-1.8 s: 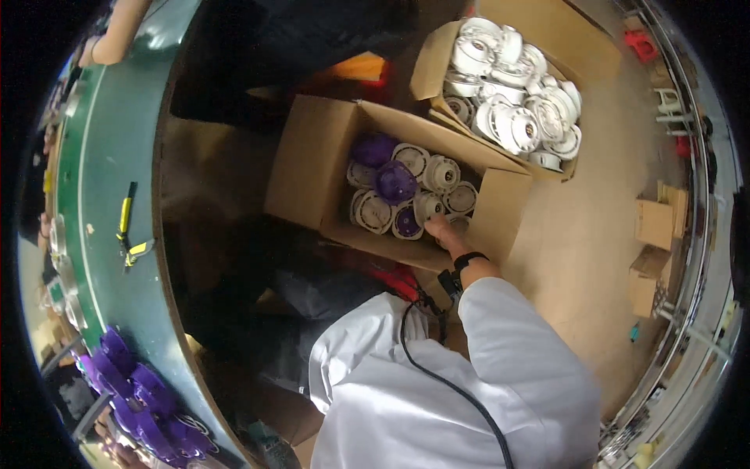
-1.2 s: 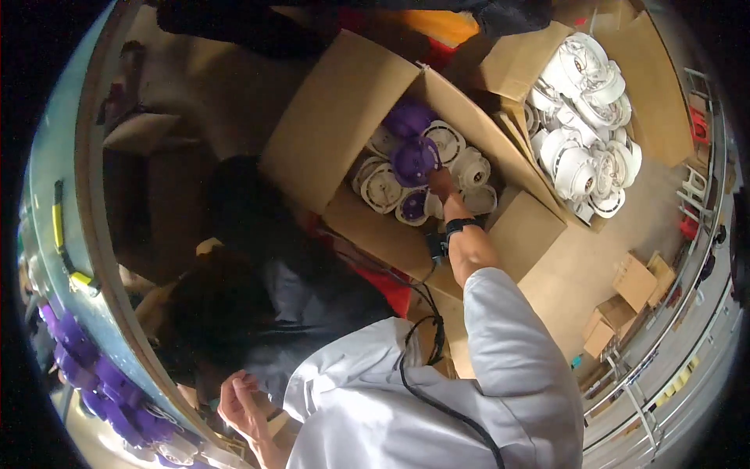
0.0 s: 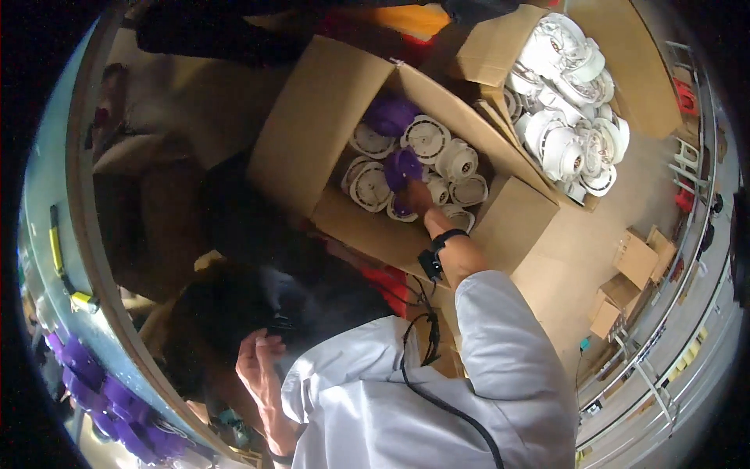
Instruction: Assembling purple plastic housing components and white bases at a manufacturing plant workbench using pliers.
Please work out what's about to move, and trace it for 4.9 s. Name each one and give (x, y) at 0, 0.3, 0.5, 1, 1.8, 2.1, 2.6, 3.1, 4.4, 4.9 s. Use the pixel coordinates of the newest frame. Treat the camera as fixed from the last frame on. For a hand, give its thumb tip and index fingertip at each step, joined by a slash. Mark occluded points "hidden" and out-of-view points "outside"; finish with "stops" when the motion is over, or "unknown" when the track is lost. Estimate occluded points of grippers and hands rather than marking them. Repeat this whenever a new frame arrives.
purple plastic motor housing: (402, 170) (419, 178) (411, 190) (326, 449) outside (212, 468) (203, 453) (197, 445) (195, 422) (191, 431)
left hand: (259, 339)/(265, 332) (282, 320)/(287, 312) (283, 313)/(293, 302) (326, 355)/(321, 304) (237, 444)/(214, 371) (212, 436)/(207, 377) (203, 438)/(191, 391) (199, 434)/(185, 393) (229, 465)/(186, 399) (209, 450)/(190, 395)
right hand: (398, 195)/(407, 181) (430, 181)/(430, 187) (439, 191)/(431, 191) (442, 304)/(411, 293) (328, 400)/(280, 375) (296, 416)/(254, 391) (267, 432)/(232, 407) (249, 431)/(219, 403) (232, 341)/(199, 313) (218, 375)/(208, 354)

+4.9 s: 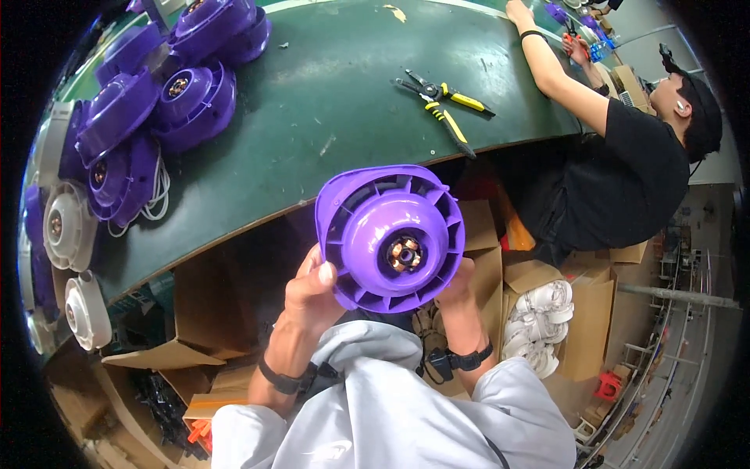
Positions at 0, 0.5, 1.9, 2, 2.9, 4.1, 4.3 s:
purple plastic motor housing: (391, 239) (381, 228) (311, 36) (310, 36) (329, 51) (320, 49) (343, 45)
yellow and black pliers: (442, 101) (442, 101) (415, 82) (412, 83) (386, 95) (384, 89) (380, 82)
left hand: (327, 270)/(370, 226) (303, 235)/(346, 203) (310, 35)/(298, 21) (309, 36)/(298, 22) (335, 81)/(314, 49) outside (371, 42)/(315, 2)
right hand: (457, 250)/(419, 235) (467, 135)/(493, 101) (408, 93)/(431, 87) (406, 100)/(431, 86) (372, 115)/(398, 92) (371, 98)/(393, 81) (376, 98)/(395, 79)

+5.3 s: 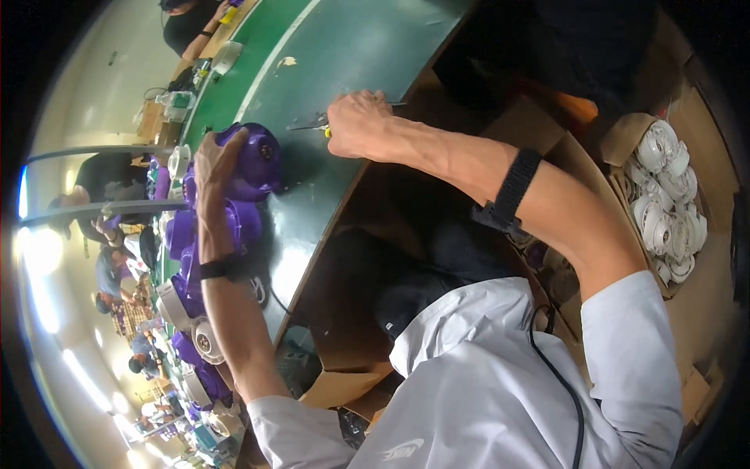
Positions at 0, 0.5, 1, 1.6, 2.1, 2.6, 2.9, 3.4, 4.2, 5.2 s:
purple plastic motor housing: (250, 162) (256, 152) (255, 153) (258, 152) (252, 160) (262, 159) (255, 164) (275, 148) (273, 152) (266, 151)
yellow and black pliers: (327, 124) (302, 124) (302, 140) (311, 139) (311, 146) (317, 140) (312, 149) (326, 137) (316, 129) (318, 137)
left hand: (242, 130)/(221, 135) (233, 142)/(217, 150) (251, 159)/(229, 168) (259, 148)/(228, 156) (258, 150)/(211, 159) (263, 119)/(239, 131) (263, 153)/(212, 164) (283, 106)/(237, 107) (255, 123)/(236, 138) (249, 143)/(234, 165)
right hand: (344, 134)/(348, 122) (317, 133)/(321, 118) (324, 157)/(328, 143) (323, 143)/(328, 121) (325, 152)/(326, 130) (328, 147)/(327, 128) (332, 156)/(327, 133) (339, 141)/(336, 120) (334, 134)/(329, 106) (337, 151)/(341, 117)

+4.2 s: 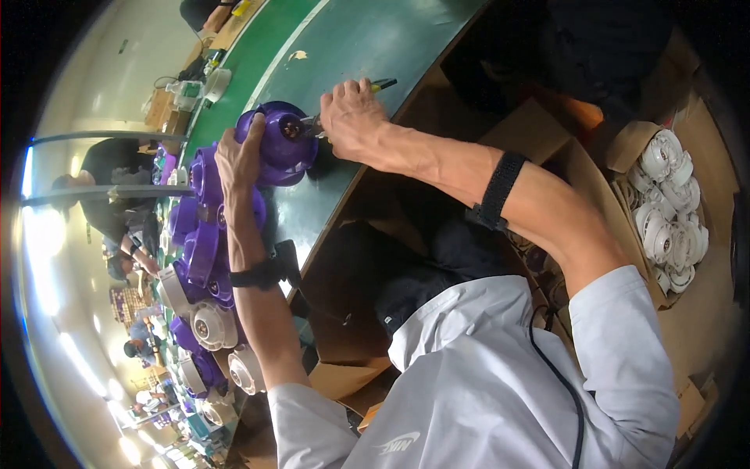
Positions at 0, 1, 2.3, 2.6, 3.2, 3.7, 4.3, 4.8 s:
purple plastic motor housing: (279, 143) (273, 142) (280, 135) (262, 149) (269, 141) (274, 143) (282, 140) (276, 147)
yellow and black pliers: (322, 122) (324, 130) (330, 120) (353, 94) (324, 128) (319, 115) (325, 118) (363, 118)
left hand: (263, 113)/(243, 128) (257, 133)/(240, 154) (262, 118)/(246, 138) (242, 133)/(230, 151) (273, 134)/(244, 154) (265, 125)/(242, 147) (273, 121)/(249, 135) (257, 133)/(240, 149)
right hand: (340, 127)/(336, 100) (342, 144)/(347, 111) (348, 122)/(346, 98) (379, 88)/(374, 70) (342, 146)/(350, 111) (336, 112)/(334, 90) (349, 115)/(342, 90) (384, 131)/(386, 114)

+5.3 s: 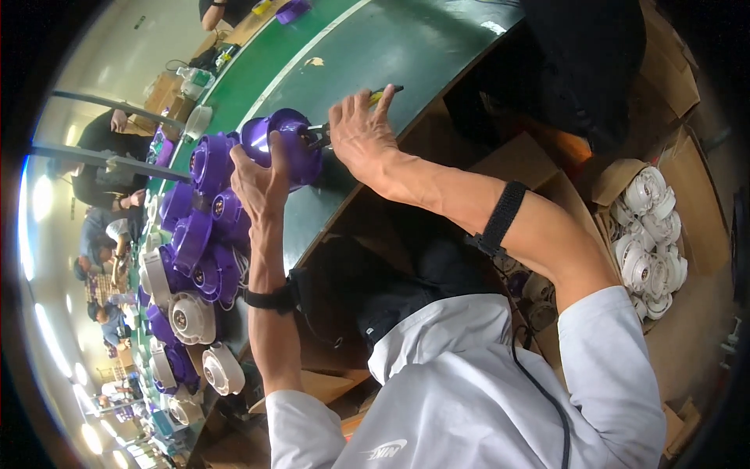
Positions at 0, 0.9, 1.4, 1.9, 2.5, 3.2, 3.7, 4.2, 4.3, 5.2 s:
purple plastic motor housing: (284, 148) (282, 152) (277, 167) (279, 157) (275, 142) (280, 150) (277, 149) stops
yellow and black pliers: (330, 132) (337, 137) (346, 80) (344, 106) (352, 90) (346, 139) (342, 141) (341, 146) (340, 145) (332, 136)
left hand: (278, 130)/(251, 149) (267, 132)/(244, 148) (241, 157)/(254, 164) (250, 161)/(256, 156) (269, 148)/(263, 144) (274, 157)/(257, 157) (294, 172)/(266, 168) (299, 179)/(266, 175) (299, 170)/(264, 172) (269, 157)/(250, 163)
right hand: (351, 136)/(350, 106) (357, 152)/(360, 145) (351, 92)/(357, 92) (330, 116)/(351, 107) (344, 101)/(362, 99) (355, 158)/(358, 112) (357, 160)/(359, 118) (352, 156)/(354, 131) (351, 154)/(353, 130) (347, 150)/(350, 119)

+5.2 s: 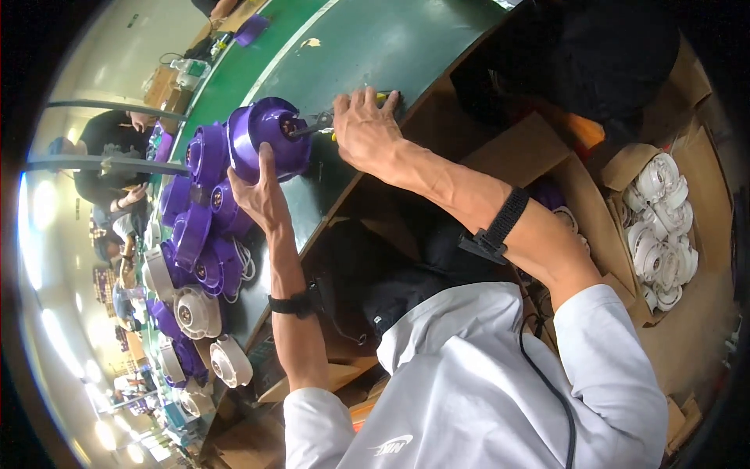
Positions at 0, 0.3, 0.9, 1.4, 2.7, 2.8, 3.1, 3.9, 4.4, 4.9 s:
purple plastic motor housing: (268, 140) (273, 140) (280, 137) (265, 151) (266, 135) (265, 136) (265, 133) (272, 136) (278, 129) (281, 123)
yellow and black pliers: (332, 121) (332, 124) (336, 125) (337, 97) (346, 113) (345, 115) (337, 120) (341, 122) (330, 99) (335, 111)
left hand: (265, 146)/(246, 153) (284, 146)/(249, 154) (283, 137)/(249, 150) (236, 152)/(235, 149) (258, 137)/(241, 146) (259, 136)/(243, 143) (268, 136)/(254, 144) (279, 143)/(260, 151) (266, 107)/(243, 127) (270, 94)/(249, 106)
right hand: (348, 134)/(350, 102) (351, 133)/(354, 99) (351, 127)/(352, 111) (356, 106)/(355, 98) (362, 129)/(353, 91) (359, 132)/(351, 92) (352, 138)/(344, 100) (354, 139)/(353, 107) (348, 110)/(338, 73) (356, 118)/(362, 101)

